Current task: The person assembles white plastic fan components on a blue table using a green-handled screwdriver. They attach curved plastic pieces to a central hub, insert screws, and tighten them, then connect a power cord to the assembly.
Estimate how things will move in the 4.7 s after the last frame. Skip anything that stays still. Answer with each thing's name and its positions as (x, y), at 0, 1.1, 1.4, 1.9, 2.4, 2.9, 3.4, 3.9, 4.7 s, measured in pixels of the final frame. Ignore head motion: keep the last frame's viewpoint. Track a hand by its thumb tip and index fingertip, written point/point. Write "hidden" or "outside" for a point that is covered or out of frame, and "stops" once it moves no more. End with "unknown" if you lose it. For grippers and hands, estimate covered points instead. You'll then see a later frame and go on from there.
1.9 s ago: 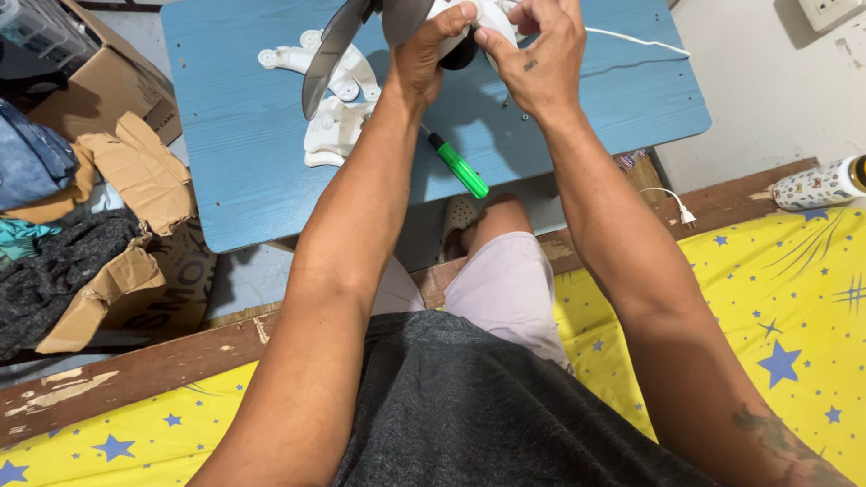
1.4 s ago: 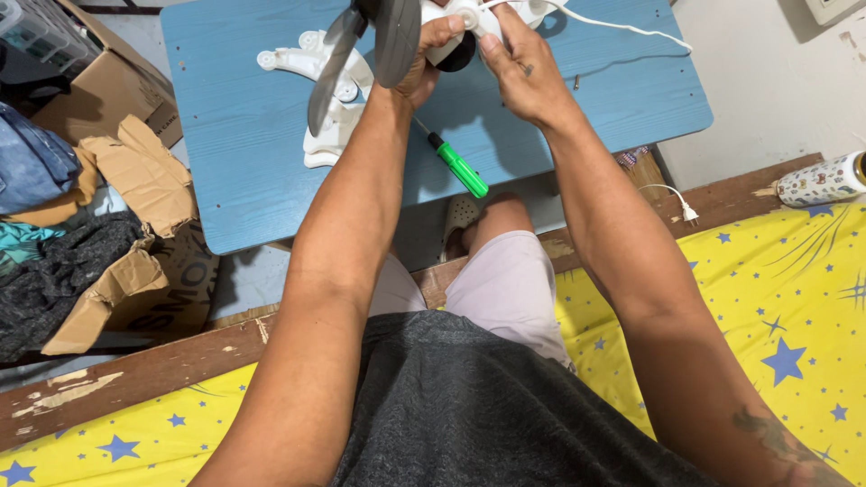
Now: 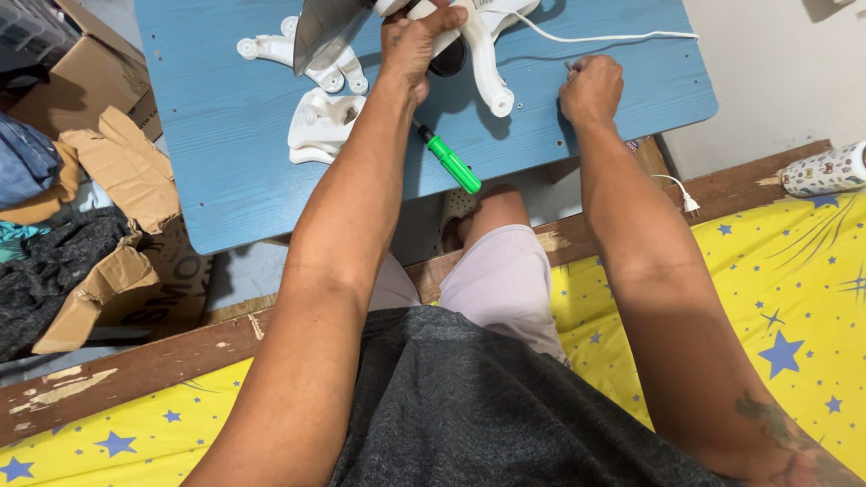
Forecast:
white fan with grey blades: (422, 16) (423, 10) (423, 10) (430, 11) (430, 14) (433, 13) (441, 14) (439, 20) (432, 30)
curved white plastic fan arm: (487, 68) (486, 67) (481, 81) (483, 69) (487, 70) (481, 25) (506, 17) (484, 19) (492, 25)
white power cord: (609, 38) (621, 27) (618, 29) (620, 26) (622, 32) (615, 22) (613, 17) (605, 10) (599, 24)
left hand: (459, 20)/(450, 8) (462, 11)/outside (457, 0)/outside (458, 8)/outside (455, 10)/outside (452, 6)/(455, 32) outside/(453, 12) outside/(441, 3) (431, 2)/(433, 10)
right hand: (573, 73)/(574, 72) (475, 7)/(479, 14) (466, 12)/(476, 16) (472, 10)/outside (469, 20)/(468, 10) (462, 30)/(481, 3) (469, 33)/(470, 4) (508, 15)/(504, 14) (523, 102)/(524, 98)

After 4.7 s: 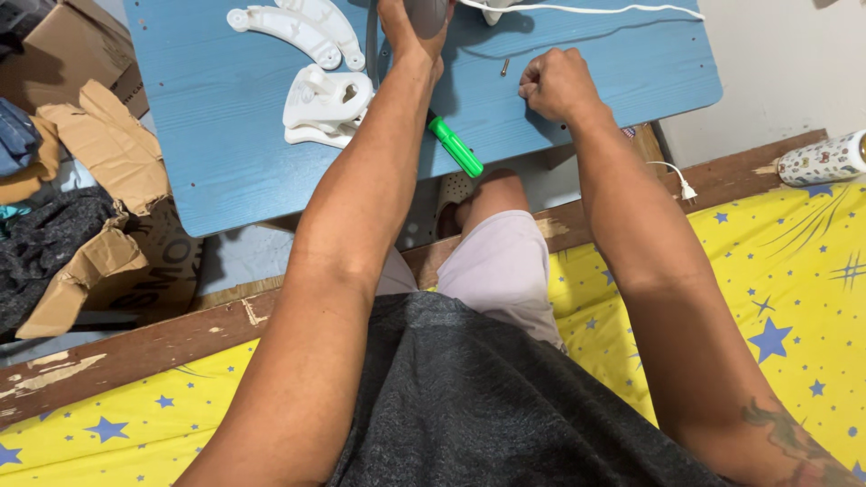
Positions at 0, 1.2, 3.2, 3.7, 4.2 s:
white fan with grey blades: (430, 14) (432, 3) outside outside outside
curved white plastic fan arm: (492, 9) hidden (488, 31) (483, 36) (475, 34)
white power cord: (602, 11) (618, 12) (631, 32) (656, 28) (651, 33)
right hand: (522, 91)/(524, 87) outside outside outside unknown

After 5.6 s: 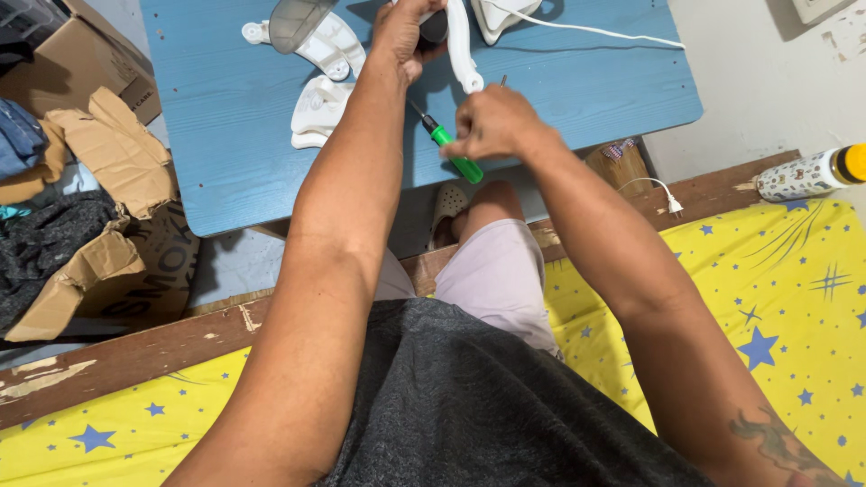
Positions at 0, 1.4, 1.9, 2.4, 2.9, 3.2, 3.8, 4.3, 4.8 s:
white fan with grey blades: (428, 19) (439, 19) (430, 10) (423, 6) outside (424, 1) outside outside (418, 1)
green-handled screwdriver: (451, 149) hidden hidden hidden outside outside (518, 2) outside outside
left hand: outside/(439, 1) outside (456, 14)/(451, 12) (454, 18)/(448, 15) (451, 14)/(445, 8) (454, 17)/(446, 8) (452, 12)/(446, 14) (449, 6)/outside (451, 21)/(442, 9)

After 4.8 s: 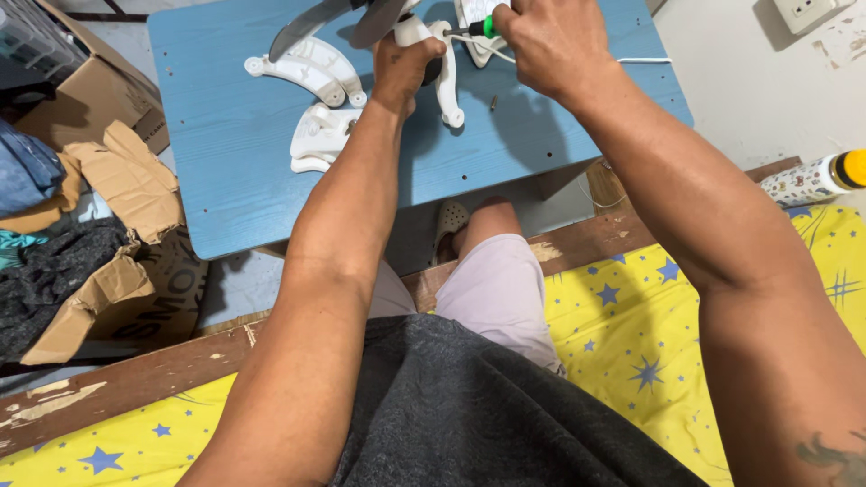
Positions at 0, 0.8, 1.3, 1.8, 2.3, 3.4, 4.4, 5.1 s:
green-handled screwdriver: (491, 26) (505, 39) (500, 33) (503, 22) (504, 21) (490, 31) hidden (488, 36)
left hand: (441, 46)/(433, 35) (448, 51)/(446, 45) (447, 42)/(444, 35) (447, 35)/(444, 26) (443, 32)/(439, 15) (434, 40)/(433, 30) (436, 35)/(427, 21) (437, 46)/(431, 28)
right hand: (525, 46)/(518, 28) (514, 35)/(521, 31) (522, 31)/(526, 31) (521, 36)/(535, 32) (506, 32)/(520, 21) (515, 45)/(508, 21) unknown

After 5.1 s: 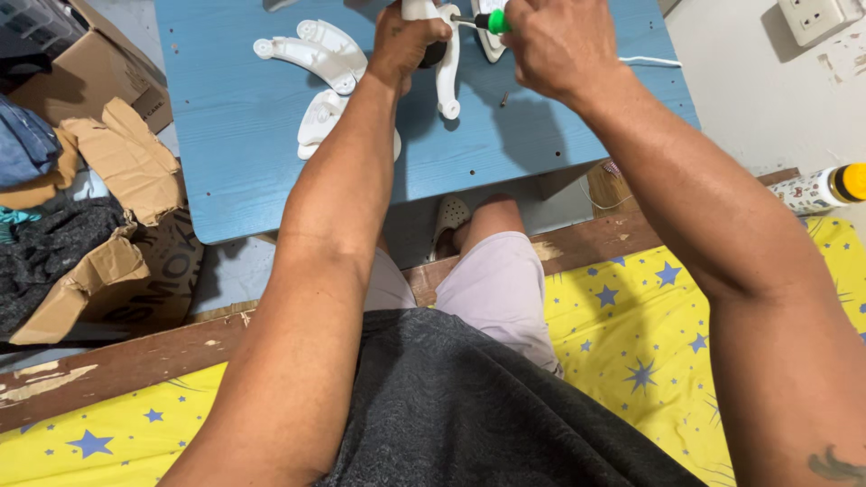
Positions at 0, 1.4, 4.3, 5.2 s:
curved white plastic fan arm: (447, 69) (443, 72) (455, 43) (476, 39)
green-handled screwdriver: (497, 22) (503, 27) (488, 98) (475, 102)
left hand: (444, 32)/(438, 12) (442, 33)/(441, 19) outside (434, 3)/(442, 4)
right hand: (512, 36)/(522, 26) (522, 42)/(521, 23) (498, 114)/(494, 87) (465, 62)/(468, 36)

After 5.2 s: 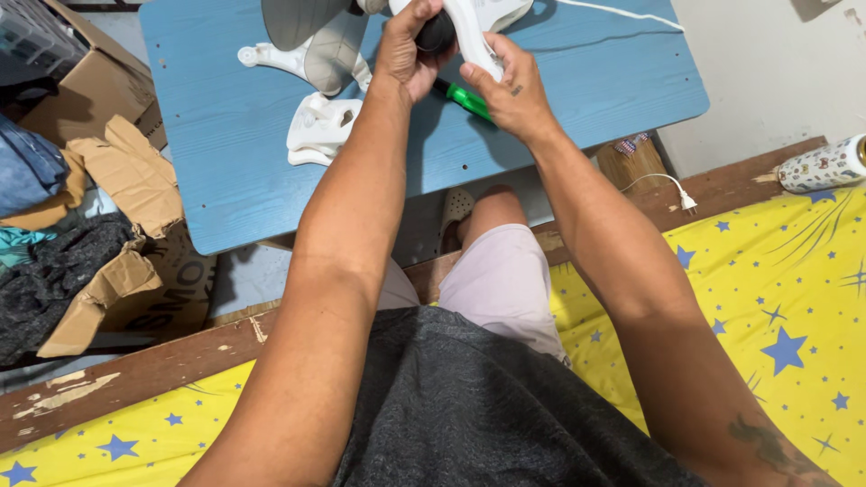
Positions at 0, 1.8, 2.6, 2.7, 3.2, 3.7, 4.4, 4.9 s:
white fan with grey blades: (422, 16) (436, 9) (451, 3) (449, 3) (455, 4) stops
white power cord: (620, 12) (612, 16) (617, 48) (618, 50) (611, 60) (616, 62) (611, 65) (626, 96)
left hand: (427, 3)/(436, 4) (478, 13)/(484, 37) (481, 6)/(479, 10) (481, 6)/(480, 9) outside outside/(476, 7) outside/(477, 12) outside/(480, 13)
right hand: (460, 62)/(463, 36) (491, 1)/(493, 2) (506, 40)/(494, 25) (505, 44)/(493, 28) (497, 55)/(501, 35) (500, 59)/(491, 20) (498, 60)/(494, 46) (501, 39)/(498, 26)

